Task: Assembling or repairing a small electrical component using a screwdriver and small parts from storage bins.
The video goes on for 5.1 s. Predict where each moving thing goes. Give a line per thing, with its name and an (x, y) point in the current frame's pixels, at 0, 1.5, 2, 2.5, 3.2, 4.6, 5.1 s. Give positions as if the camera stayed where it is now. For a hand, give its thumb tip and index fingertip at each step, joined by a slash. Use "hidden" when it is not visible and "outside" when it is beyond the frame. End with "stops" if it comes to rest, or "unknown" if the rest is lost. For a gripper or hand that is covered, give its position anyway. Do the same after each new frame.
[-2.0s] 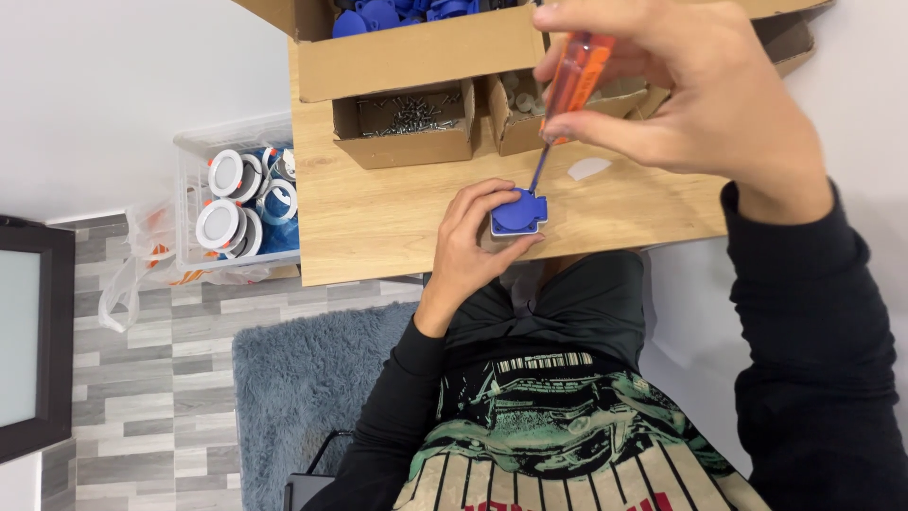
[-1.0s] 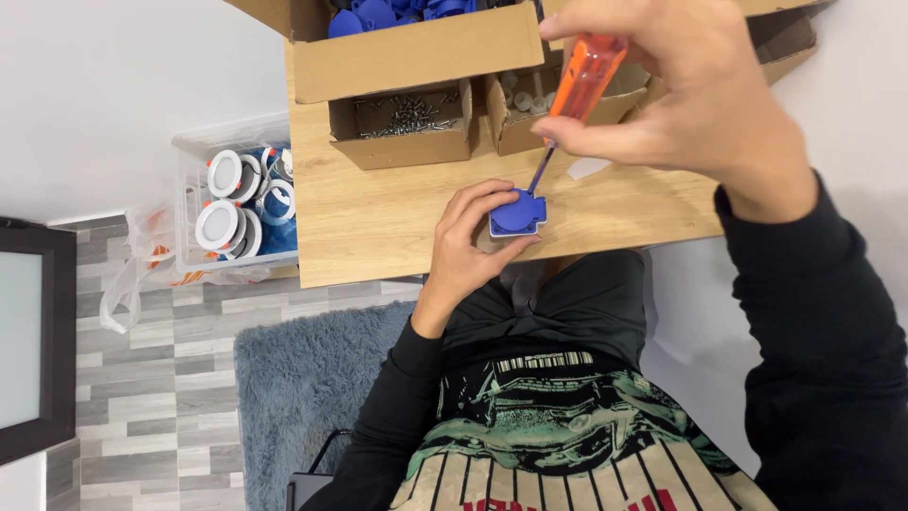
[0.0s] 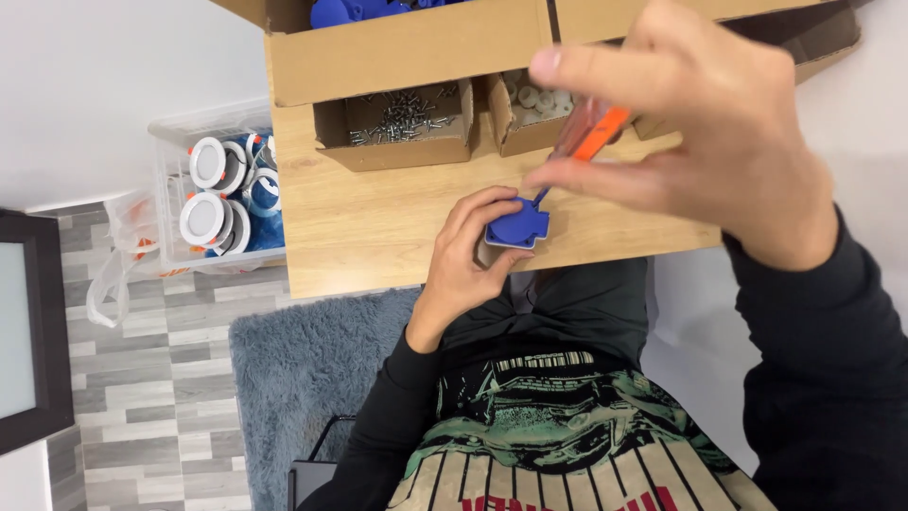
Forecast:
orange-handled screwdriver: (585, 139) (642, 252) (641, 219) (641, 185) (614, 120) (797, 277) (802, 272)
small metal screw: hidden hidden hidden hidden (445, 128) (507, 268) (520, 269)
left hand: (532, 248)/(519, 207) (521, 244)/(522, 212) (520, 240)/(524, 212) (511, 247)/(517, 209) (555, 274)/(513, 206) (506, 265)/(507, 245) (510, 259)/(516, 249)
right hand: (522, 172)/(550, 75) (749, 305)/(689, 281) unknown

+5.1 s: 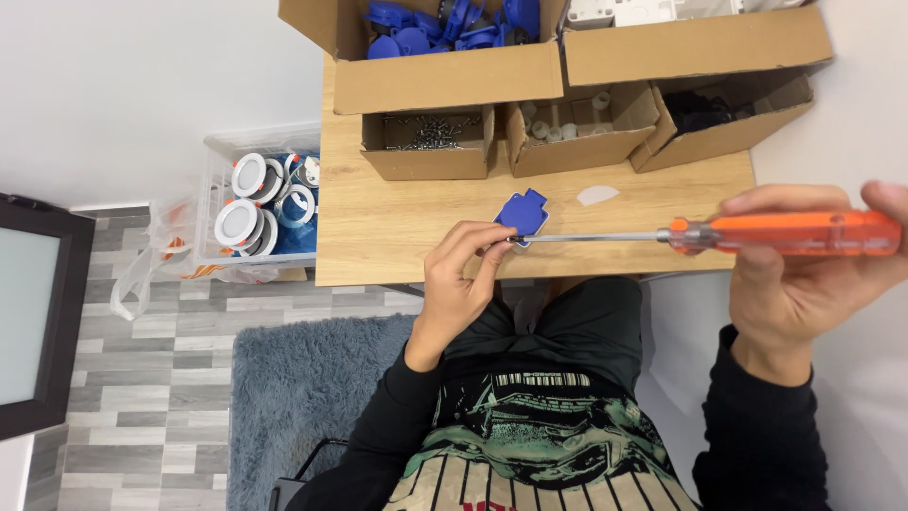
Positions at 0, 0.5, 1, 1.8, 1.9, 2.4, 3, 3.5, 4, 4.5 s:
orange-handled screwdriver: (731, 236) (682, 131) (626, 122) (592, 121) (590, 120) (586, 114) (587, 117) stops
small metal screw: (512, 240) (558, 219) (550, 209) stops
left hand: (506, 242)/(512, 233) (550, 254)/(536, 193) (534, 248)/(532, 193) stops
right hand: (757, 242)/(861, 193) (656, 133)/(759, 50) (604, 131)/(663, 35) (540, 149)/(577, 50) (584, 144)/(567, 43) (540, 136)/(577, 58) (571, 142)/(564, 43) (513, 147)/(573, 54) (559, 150)/(561, 61) (531, 154)/(568, 56)

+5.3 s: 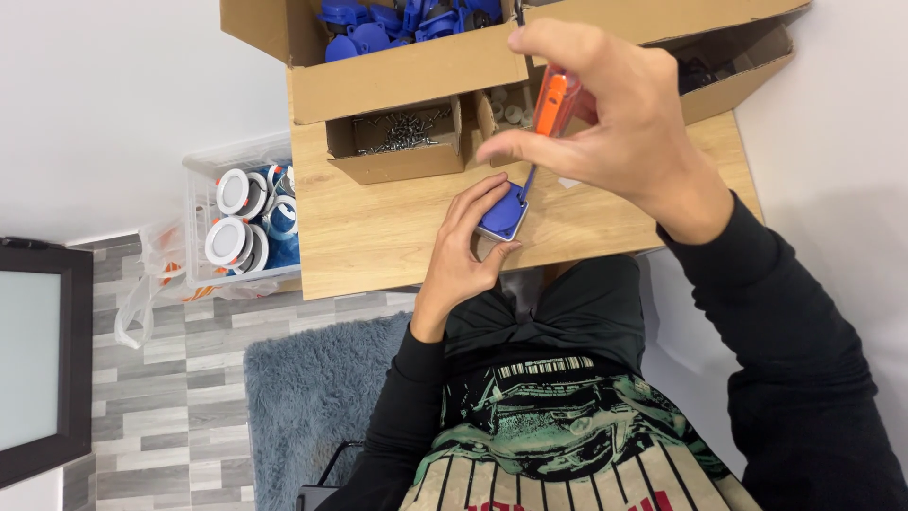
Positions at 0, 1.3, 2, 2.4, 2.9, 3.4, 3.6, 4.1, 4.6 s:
orange-handled screwdriver: (550, 111) (543, 127) (553, 116) (550, 87) (494, 98) (532, 102) (597, 126) (667, 220) (697, 258)
small metal screw: hidden hidden hidden hidden hidden (391, 103) (403, 135) (449, 227) (472, 259)
left hand: (518, 239)/(509, 184) (518, 239)/(510, 185) (520, 240)/(506, 189) (535, 246)/(504, 188) (518, 227)/(494, 183) (520, 239)/(487, 183) (457, 214)/(452, 185) (457, 232)/(460, 211) (473, 257)/(479, 243)
right hand: (476, 157)/(522, 50) (530, 166)/(508, 87) (514, 144)/(550, 56) (557, 92)/(597, 45) (497, 109)/(501, 72) (551, 106)/(593, 77) (627, 125)/(686, 93) (705, 223)/(787, 189) (740, 258)/(826, 227)

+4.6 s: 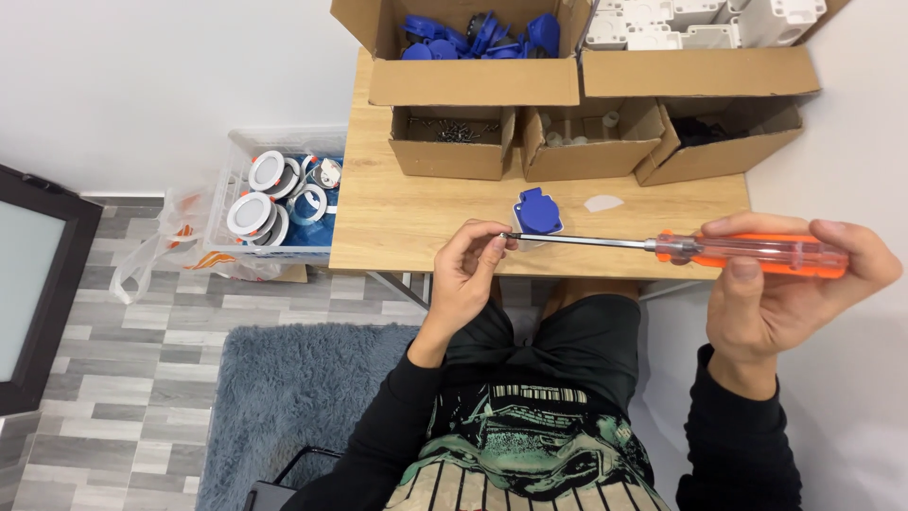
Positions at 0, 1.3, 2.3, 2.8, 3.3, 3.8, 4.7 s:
orange-handled screwdriver: (709, 251) (697, 238) (489, 280) (463, 164) (539, 153) (541, 136) (542, 144)
small metal screw: (506, 236) (513, 249) (512, 327) (522, 215) (526, 188) (530, 156) hidden
left hand: (502, 242)/(509, 232) (510, 258)/(515, 250) (510, 303)/(484, 241) (488, 185)/(438, 120) (553, 176)/(552, 107) (523, 127)/(558, 124) (532, 131)/(570, 119)
right hand: (746, 252)/(819, 232) (726, 241)/(789, 205) (542, 260)/(562, 202) (526, 250)/(538, 179) (531, 246)/(531, 185) (526, 241)/(531, 180) (527, 244)/(535, 218)

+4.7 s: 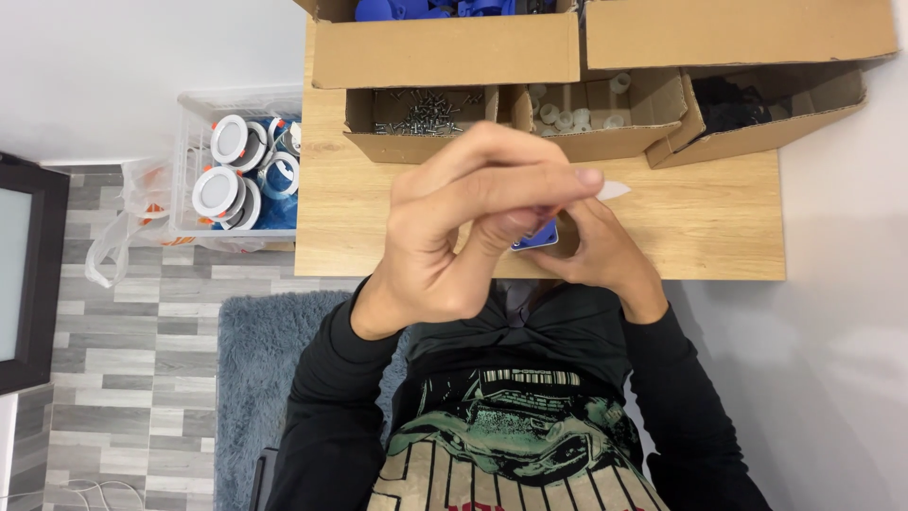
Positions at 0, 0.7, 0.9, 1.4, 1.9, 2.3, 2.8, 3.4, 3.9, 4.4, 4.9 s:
orange-handled screwdriver: (539, 216) (535, 213) (532, 203) (532, 207) (541, 243) (552, 250) (534, 253) (502, 222) (493, 210) (498, 222) (503, 211)
white socket box with blue lid: (536, 233) (529, 219) (535, 227) (534, 228) (551, 234) (538, 232) (541, 214) (531, 215) stops
left hand: (524, 200)/(580, 177) (571, 235)/(578, 161) (528, 198)/(564, 161) (526, 206)/(572, 159) (549, 234)/(592, 202) (565, 287)/(595, 212) (545, 281)/(580, 221) (488, 229)/(532, 183) (467, 192)/(533, 150) (487, 221)/(549, 175) (491, 215)/(528, 161)
right hand: (524, 249)/(534, 219) (526, 247)/(531, 191) (522, 252)/(529, 197) (522, 255)/(530, 187) (518, 242)/(518, 216) (522, 253)/(529, 187) (520, 247)/(532, 180) stops

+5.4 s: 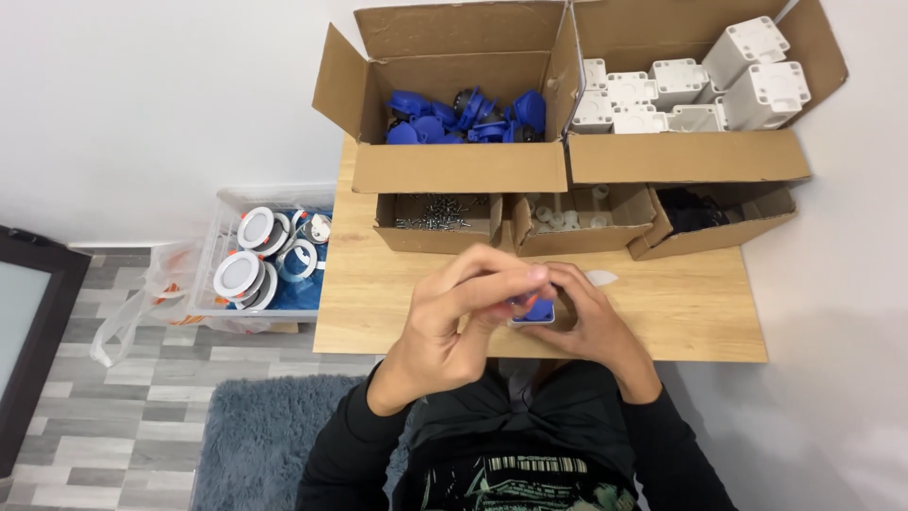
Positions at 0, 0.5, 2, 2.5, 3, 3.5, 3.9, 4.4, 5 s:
orange-handled screwdriver: (522, 299) (507, 289) (531, 300) (496, 287) (540, 300) (358, 239) (379, 212) (408, 210) (369, 246)
white socket box with blue lid: (535, 307) (534, 300) (534, 302) (534, 303) (525, 289) (527, 303) (534, 304) (528, 299) (521, 295)
left hand: (521, 305)/(552, 268) (499, 286)/(540, 264) (537, 312)/(564, 271) (493, 291)/(506, 257) (536, 303)/(560, 294) (318, 258)/(414, 227) (406, 231)/(332, 197) (436, 219)/(380, 197) (390, 249)/(310, 257)

